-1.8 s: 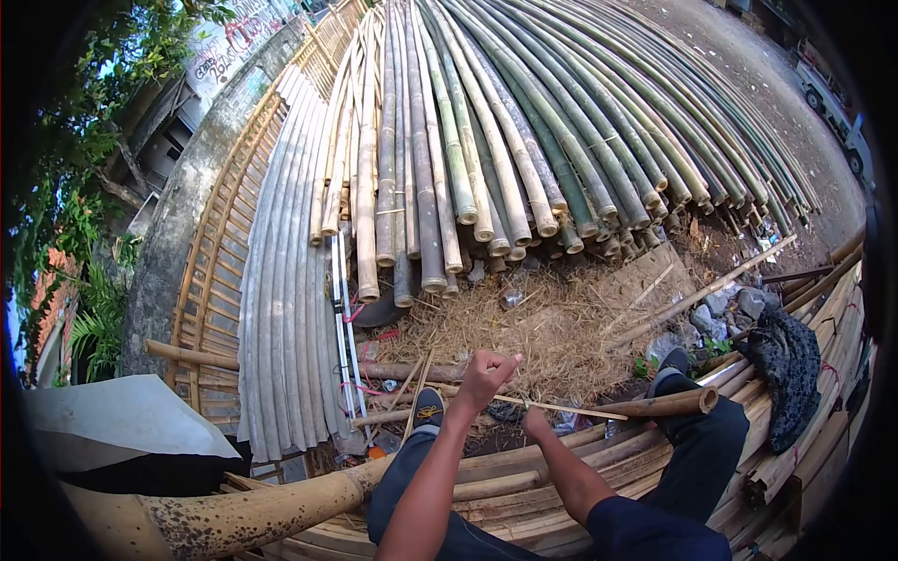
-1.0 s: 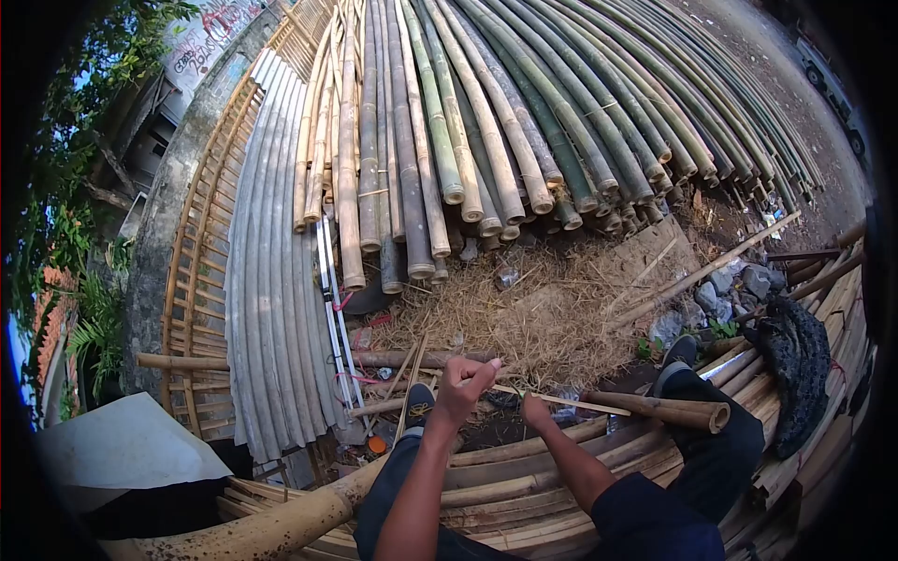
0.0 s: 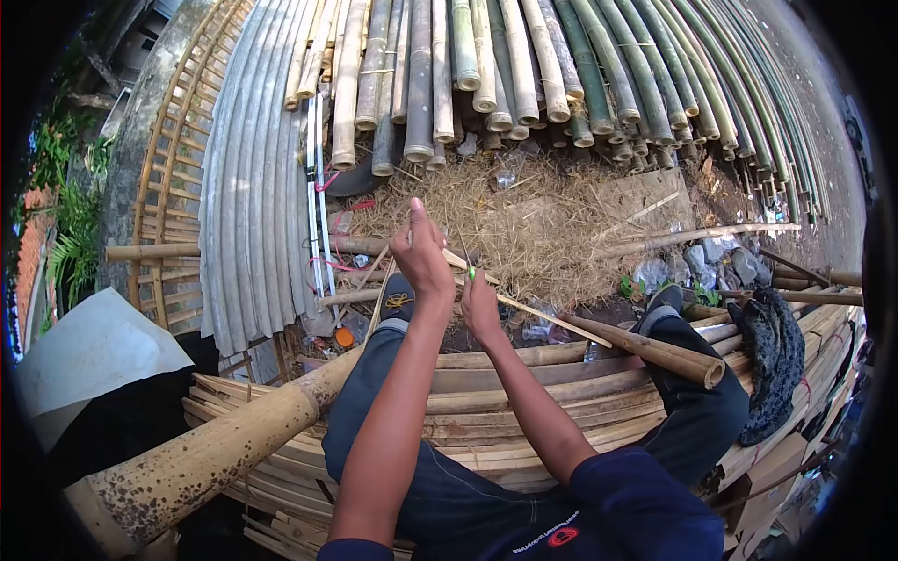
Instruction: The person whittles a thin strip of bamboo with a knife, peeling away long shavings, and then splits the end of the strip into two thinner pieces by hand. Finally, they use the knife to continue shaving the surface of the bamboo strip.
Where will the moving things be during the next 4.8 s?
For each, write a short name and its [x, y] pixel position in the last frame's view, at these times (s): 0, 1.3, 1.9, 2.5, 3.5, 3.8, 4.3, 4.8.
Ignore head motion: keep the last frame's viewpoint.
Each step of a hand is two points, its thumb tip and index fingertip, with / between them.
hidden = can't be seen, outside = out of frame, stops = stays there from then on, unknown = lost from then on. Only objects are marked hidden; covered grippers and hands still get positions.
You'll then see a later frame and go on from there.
green-handled knife: [470, 268] [503, 310] [476, 277] [488, 273] [500, 296] [493, 288] [482, 276] [469, 267]
long flat bamboo strip: [452, 258] [454, 241] [456, 255] [480, 255] [448, 232] [439, 241] [445, 257] [447, 255]
left hand: [409, 197]/[428, 240] [454, 191]/[461, 239] [426, 200]/[439, 243] [431, 200]/[435, 242] [443, 185]/[454, 228] [428, 196]/[444, 241] [408, 191]/[417, 229] [408, 193]/[420, 232]
right hand: [469, 275]/[474, 275] [499, 312]/[498, 322] [472, 286]/[477, 292] [484, 281]/[488, 284] [490, 298]/[490, 305] [473, 291]/[484, 296] [477, 281]/[483, 283] [469, 276]/[476, 275]

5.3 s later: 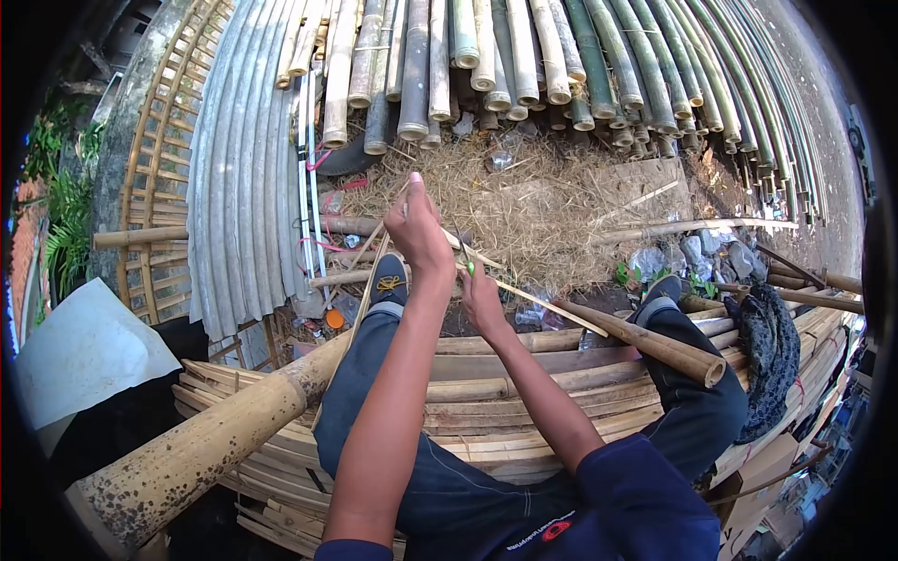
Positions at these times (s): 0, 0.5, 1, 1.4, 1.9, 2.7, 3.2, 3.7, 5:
green-handled knife: [467, 261] [466, 265] [470, 264] [473, 263] [444, 266] [515, 248] [519, 256] [522, 252] [528, 243]
long flat bamboo strip: [450, 240] [455, 243] [454, 236] [460, 239] [469, 241] [537, 227] [525, 229] [505, 225] hidden
left hand: [411, 173]/[421, 215] [420, 174]/[427, 217] [404, 172]/[424, 217] [395, 177]/[417, 220] [390, 171]/[396, 196] [522, 199]/[518, 189] [521, 201]/[518, 187] [505, 202]/[501, 191] unknown
right hand: [462, 267]/[470, 271] [465, 271]/[470, 273] [465, 274]/[470, 277] [466, 269]/[471, 272] [445, 273]/[450, 270] [512, 260]/[509, 266] [512, 258]/[513, 268] [509, 254]/[503, 265] [532, 261]/[530, 272]

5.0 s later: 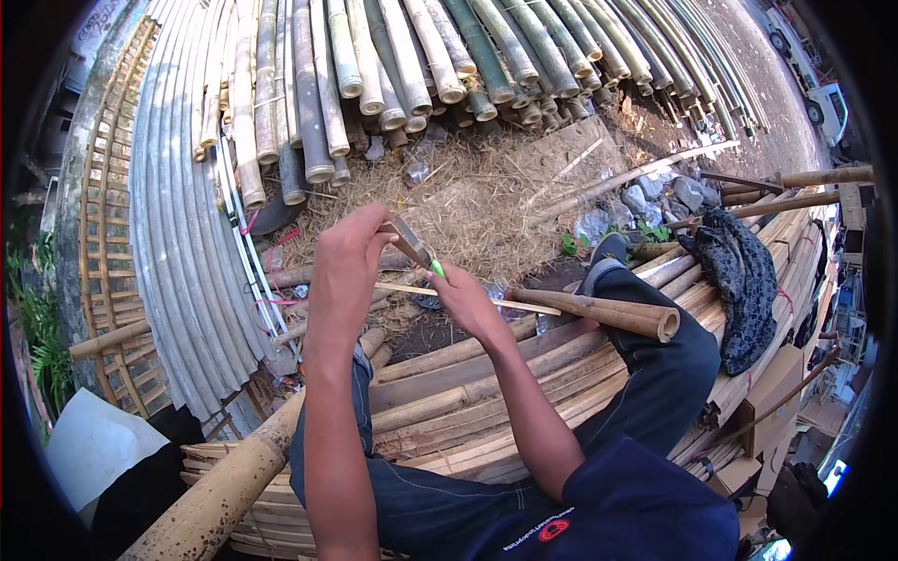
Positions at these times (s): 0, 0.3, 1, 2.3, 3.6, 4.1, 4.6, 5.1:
green-handled knife: [427, 257] [426, 264] [426, 258] [427, 250] hidden hidden hidden [449, 281]
right hand: [434, 273]/[439, 283] [430, 277]/[437, 284] [427, 274]/[433, 281] [424, 259]/[427, 268] [446, 285]/[451, 286] [448, 283]/[453, 284] [462, 309]/[465, 308] [449, 282]/[453, 289]

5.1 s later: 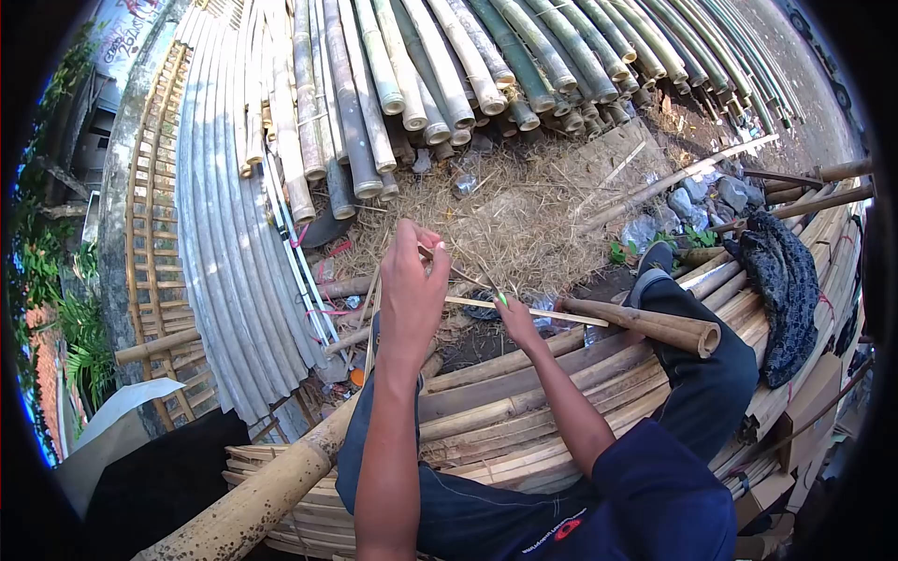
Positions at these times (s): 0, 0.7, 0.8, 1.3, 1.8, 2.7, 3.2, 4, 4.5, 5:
green-handled knife: [498, 295] [447, 292] [462, 303] [467, 304] [476, 304] [483, 321] [466, 298] [456, 303] [468, 293] [497, 325]
long flat bamboo strip: [452, 271] [428, 271] [429, 284] [430, 282] [445, 278] [450, 273] [459, 277] [447, 270] [438, 273] [441, 280]
left hand: [430, 242]/[427, 244] [398, 261]/[380, 254] [404, 267]/[390, 261] [371, 242]/[382, 278] [395, 231]/[400, 273] [398, 229]/[408, 257] [424, 233]/[432, 258] [396, 224]/[407, 267] [380, 226]/[393, 267] [389, 224]/[405, 264]
right hand: [498, 296]/[503, 303] [444, 299]/[449, 297] [467, 307]/[472, 308] [470, 311]/[475, 312] [475, 311]/[478, 314] [478, 325]/[474, 338] [466, 299]/[469, 306] [452, 304]/[456, 314] [464, 295]/[469, 301] [493, 341]/[498, 341]

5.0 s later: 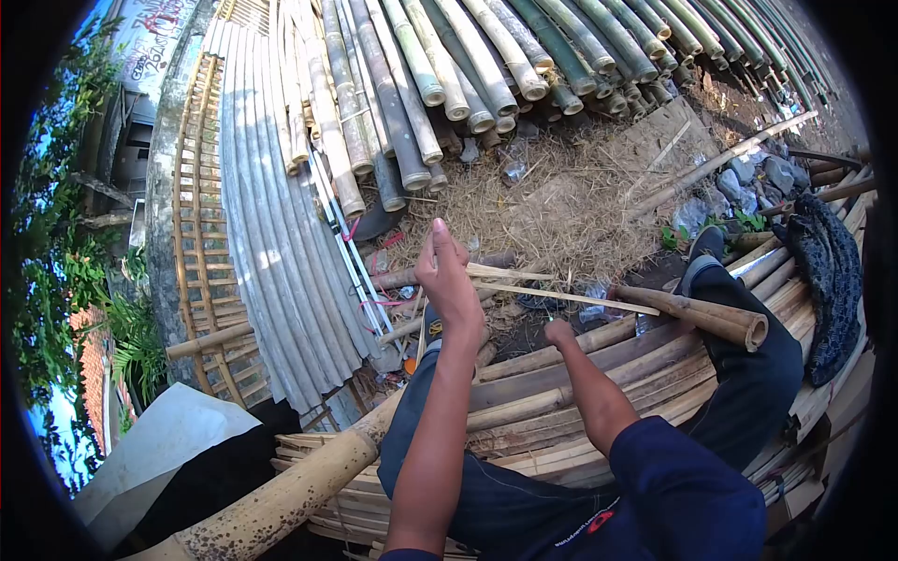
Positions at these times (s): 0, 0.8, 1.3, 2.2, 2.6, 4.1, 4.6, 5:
green-handled knife: [549, 314] [549, 390] [568, 423] [571, 264] [534, 233] [524, 271] [553, 213] [624, 152]
long flat bamboo strip: [487, 271] [508, 441] [524, 508] [518, 268] [517, 209] [540, 199] [550, 228] [610, 294]
left hand: [433, 216]/[450, 256] [427, 511]/[445, 499] outside [540, 387]/[532, 387] [542, 341]/[539, 340] [562, 360]/[548, 362] [580, 367]/[553, 363] [609, 390]/[585, 386]
right hand: [545, 330]/[549, 330] [545, 390]/[537, 388] [515, 450]/[542, 440] [595, 280]/[609, 244] [554, 267]/[566, 240] [572, 286]/[579, 277] [593, 235]/[602, 229] [654, 169]/[663, 171]

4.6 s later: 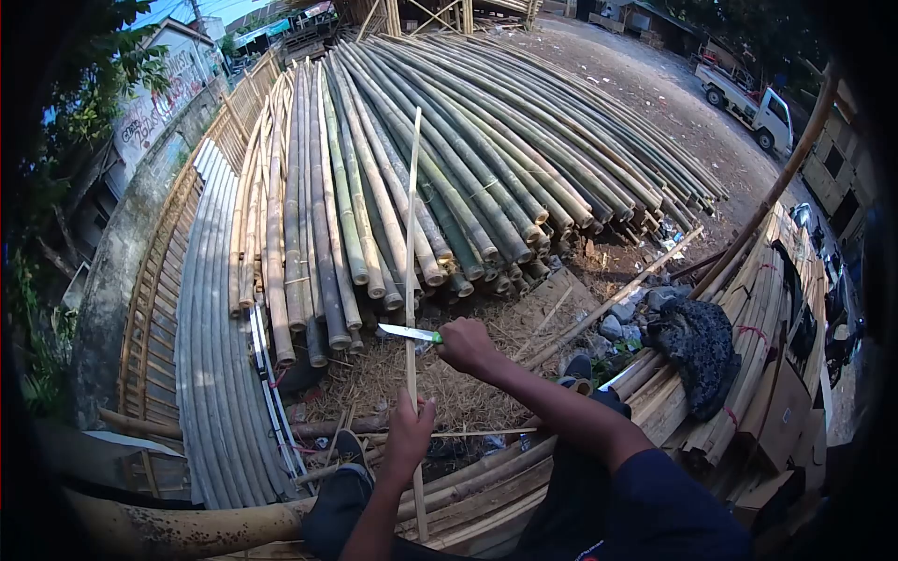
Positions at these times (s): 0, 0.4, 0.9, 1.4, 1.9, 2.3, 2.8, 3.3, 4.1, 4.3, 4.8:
green-handled knife: [420, 335] [464, 305] [508, 275] [496, 280] [444, 327] [441, 326] [438, 331] [406, 374] [425, 343] [427, 333] [486, 284]
long flat bamboo strip: [410, 330] [445, 364] [463, 359] [446, 342] [431, 320] [431, 338] [428, 348] [409, 343] [422, 353] [424, 344] [448, 365]
left hand: [432, 396]/[419, 400] [455, 416]/[443, 420] [470, 430]/[457, 432] [436, 411]/[427, 412] [430, 393]/[434, 398] [429, 394]/[433, 404] [433, 393]/[435, 402] [430, 398]/[425, 409] [442, 412]/[429, 415] [450, 413]/[434, 415] [459, 438]/[443, 436]
right hand: [441, 345]/[447, 343] [480, 311]/[489, 312] [508, 282]/[515, 289] [502, 289]/[509, 292] [460, 325]/[465, 323] [458, 324]/[465, 325] [453, 324]/[458, 324] [429, 373]/[440, 370] [447, 340]/[455, 340] [449, 336]/[458, 336] [506, 286]/[509, 284]

